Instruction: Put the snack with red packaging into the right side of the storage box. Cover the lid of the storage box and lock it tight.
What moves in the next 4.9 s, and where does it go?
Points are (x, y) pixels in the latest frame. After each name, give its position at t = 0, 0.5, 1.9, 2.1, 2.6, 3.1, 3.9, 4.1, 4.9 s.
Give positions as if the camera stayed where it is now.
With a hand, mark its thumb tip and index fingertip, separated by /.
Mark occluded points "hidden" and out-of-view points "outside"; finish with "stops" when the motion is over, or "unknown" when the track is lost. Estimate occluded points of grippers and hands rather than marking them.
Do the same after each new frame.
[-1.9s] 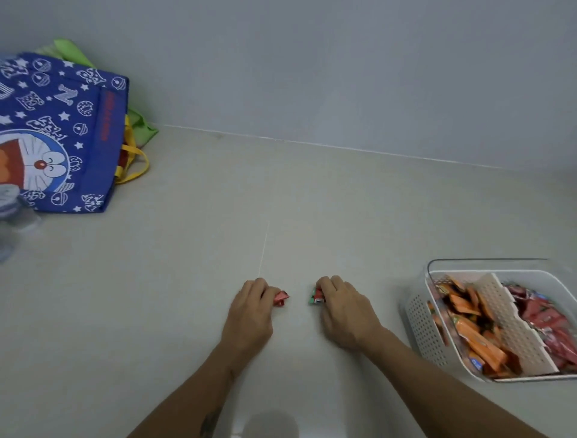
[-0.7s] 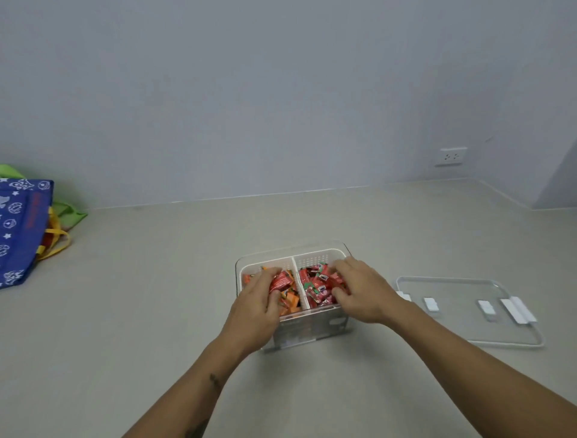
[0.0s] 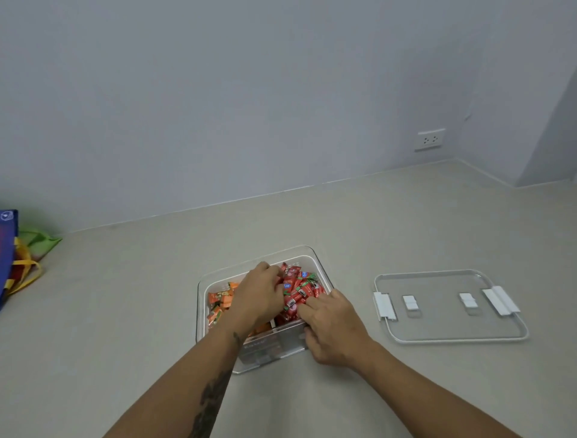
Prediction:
clear lid with white latches: (448, 306) (448, 306) (431, 310) (432, 311) (418, 283) (302, 279) (264, 293) stops
left hand: (282, 281)/(281, 272) (265, 297)/(275, 291) (387, 308)/(377, 285) (387, 305)/(384, 284) (364, 270)/(363, 246) (234, 285)/(229, 261) (202, 303)/(195, 285) (202, 302)/(197, 285) (216, 290)/(195, 275)
right hand: (308, 334)/(307, 324) (308, 334)/(305, 323) (498, 299)/(483, 285) (499, 302)/(482, 288) (487, 291)/(472, 263) (366, 266)/(358, 241) (314, 277)/(311, 256) (312, 276)/(310, 257) (296, 268)/(299, 242)

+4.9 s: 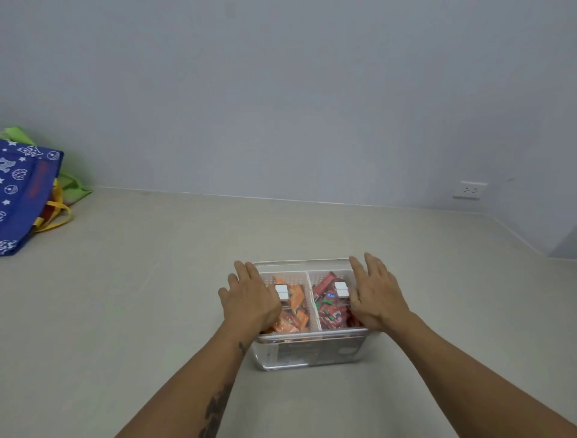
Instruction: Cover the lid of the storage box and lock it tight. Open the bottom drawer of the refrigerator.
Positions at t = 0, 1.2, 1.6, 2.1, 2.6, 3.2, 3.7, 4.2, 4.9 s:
left hand: (268, 282)/(247, 262) (267, 276)/(252, 254) (249, 283)/(246, 269) (250, 281)/(247, 272) (267, 322)/(282, 310) unknown
right hand: (350, 281)/(354, 255) (344, 275)/(358, 252) (354, 275)/(360, 263) (378, 300)/(375, 280) outside/(436, 401) unknown

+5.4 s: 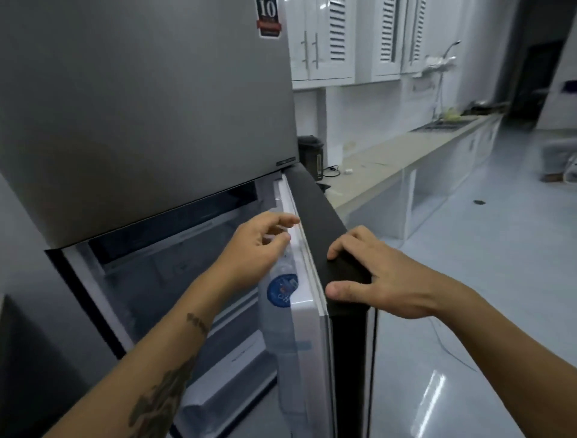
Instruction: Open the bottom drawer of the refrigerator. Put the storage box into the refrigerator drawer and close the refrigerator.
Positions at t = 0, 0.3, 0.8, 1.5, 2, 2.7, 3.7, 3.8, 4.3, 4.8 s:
lower refrigerator door: (320, 325) (353, 306) (373, 278) (376, 277) (380, 267) stops
left hand: (287, 234)/(302, 222) (378, 203)/(380, 197) (422, 185)/(418, 170) (410, 177)/(411, 171) (263, 244)/(265, 239) unknown
right hand: (325, 290)/(324, 258) (429, 244)/(414, 217) (462, 197)/(463, 175) (458, 179)/(453, 163) (315, 229)/(299, 216) outside unknown

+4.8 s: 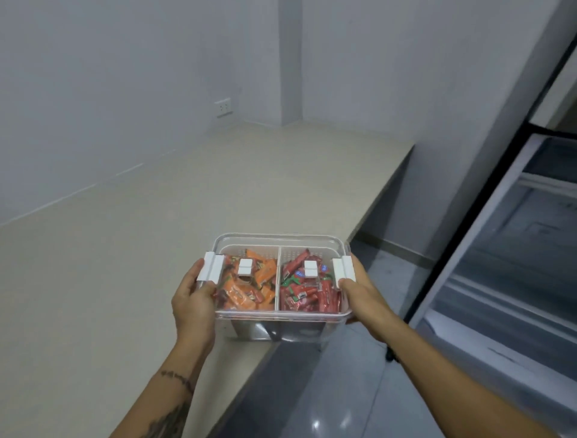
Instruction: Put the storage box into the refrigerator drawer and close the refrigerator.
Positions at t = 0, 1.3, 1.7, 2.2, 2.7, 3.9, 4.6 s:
clear divided storage box: (279, 291) (535, 283) (518, 273) (516, 268) (519, 262) (526, 249) (526, 249)
clear lid with white latches: (279, 274) (546, 265) (528, 255) (527, 252) (531, 246) (535, 234) (535, 234)
left hand: (209, 284)/(204, 259) (499, 247)/(502, 240) (489, 240)/(491, 236) (489, 242)/(492, 233) (484, 268)/(505, 245) outside unknown
right hand: (343, 282)/(335, 253) outside outside/(576, 270) (555, 278)/(560, 265) (532, 288)/(548, 261) outside unknown

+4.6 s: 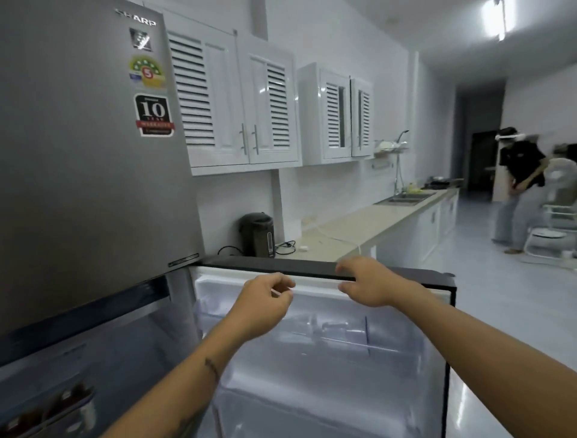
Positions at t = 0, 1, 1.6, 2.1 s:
lower refrigerator door: (325, 361) (303, 426) outside outside
left hand: (290, 289)/(295, 286) (267, 345)/(279, 321) outside outside
right hand: (339, 285)/(337, 270) (319, 377)/(300, 337) outside outside

